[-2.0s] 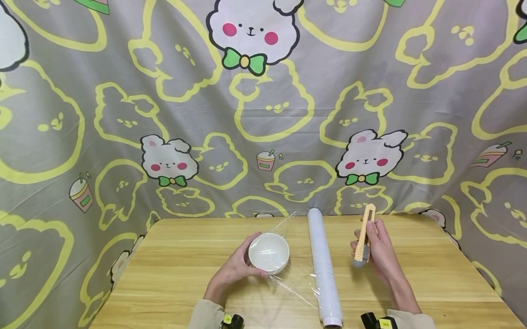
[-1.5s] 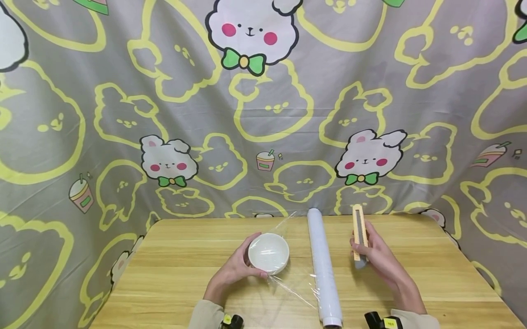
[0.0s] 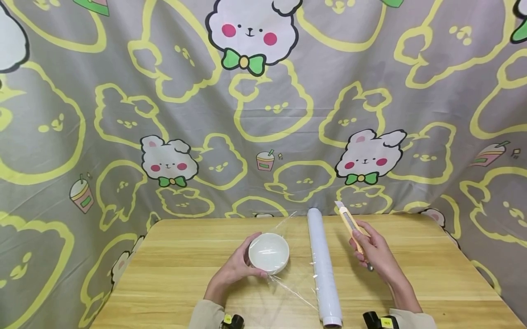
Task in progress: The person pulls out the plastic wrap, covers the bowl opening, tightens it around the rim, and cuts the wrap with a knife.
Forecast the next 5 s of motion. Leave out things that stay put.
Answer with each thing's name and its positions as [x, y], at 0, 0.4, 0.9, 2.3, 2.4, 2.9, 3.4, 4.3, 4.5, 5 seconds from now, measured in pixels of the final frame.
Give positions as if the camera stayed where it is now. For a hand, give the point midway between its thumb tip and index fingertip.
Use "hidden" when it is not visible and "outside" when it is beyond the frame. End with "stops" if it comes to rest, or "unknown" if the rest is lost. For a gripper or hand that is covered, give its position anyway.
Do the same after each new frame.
yellow utility knife: [354, 234] [357, 233] [354, 248] [316, 230] [316, 230] [317, 230] [315, 228] [313, 226] [313, 226] [315, 233]
left hand: [264, 255] [263, 255] [258, 237] [301, 216] stops
right hand: [354, 227] [357, 227] [350, 234] [315, 216] [315, 216] [314, 219] [314, 218] [308, 215] [308, 218] [310, 225]

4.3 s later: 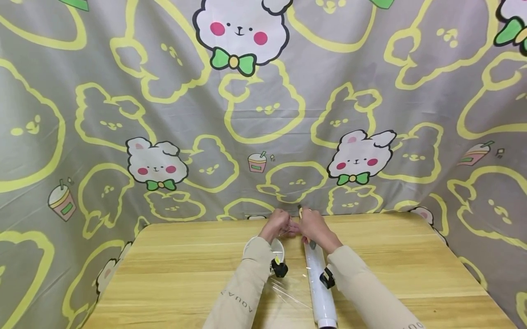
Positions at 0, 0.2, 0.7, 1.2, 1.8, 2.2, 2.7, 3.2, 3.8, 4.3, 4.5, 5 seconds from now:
yellow utility knife: [306, 227] [306, 227] [308, 234] [309, 241] [308, 244] [308, 249] [309, 255] [309, 260] [309, 267] [310, 272] stops
right hand: [301, 217] [301, 219] [303, 226] [305, 235] [306, 243] [307, 249] [307, 252] [308, 263] [307, 268] [309, 276] stops

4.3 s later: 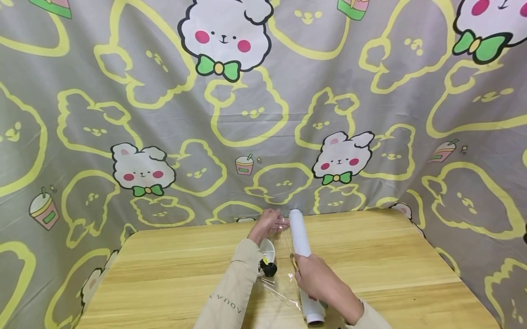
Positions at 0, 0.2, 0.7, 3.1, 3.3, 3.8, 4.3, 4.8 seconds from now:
yellow utility knife: [298, 269] [299, 269] [299, 268] [321, 315] [326, 284] [337, 262] [337, 251] [345, 248]
left hand: [281, 217] [281, 217] [280, 216] [278, 213] [277, 217] [262, 229] [248, 243] [244, 260]
right hand: [297, 272] [297, 270] [297, 272] [316, 314] [321, 281] [331, 244] [336, 237] [346, 239]

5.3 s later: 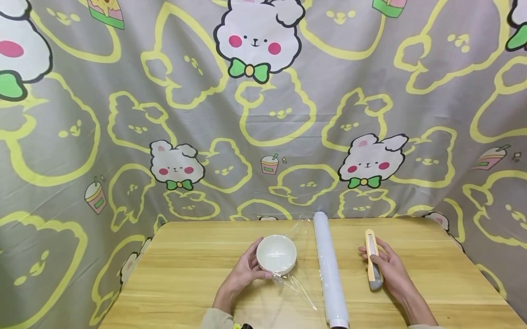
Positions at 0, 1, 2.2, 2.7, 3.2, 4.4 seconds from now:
yellow utility knife: [373, 260] [376, 273] stops
roll of plastic wrap: [329, 269] [329, 269] [330, 268] [345, 264] stops
right hand: [376, 248] [377, 258] [328, 275] [306, 280] [301, 279] [303, 294]

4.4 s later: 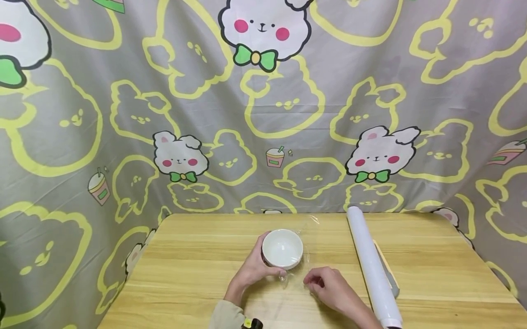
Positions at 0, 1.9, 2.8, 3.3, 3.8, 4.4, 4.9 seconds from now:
right hand: [308, 289] [316, 246] [311, 238] [304, 227] [304, 226] [323, 215] [315, 226]

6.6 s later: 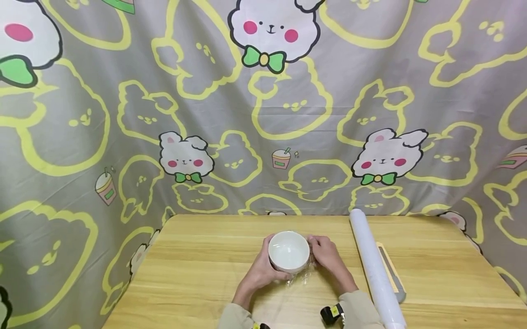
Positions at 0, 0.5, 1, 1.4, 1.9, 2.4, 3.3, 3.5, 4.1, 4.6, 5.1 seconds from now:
right hand: [309, 243] [311, 255] [316, 242] [300, 234] [303, 231] [306, 239] [309, 252] [308, 255] [303, 262] [304, 263] unknown

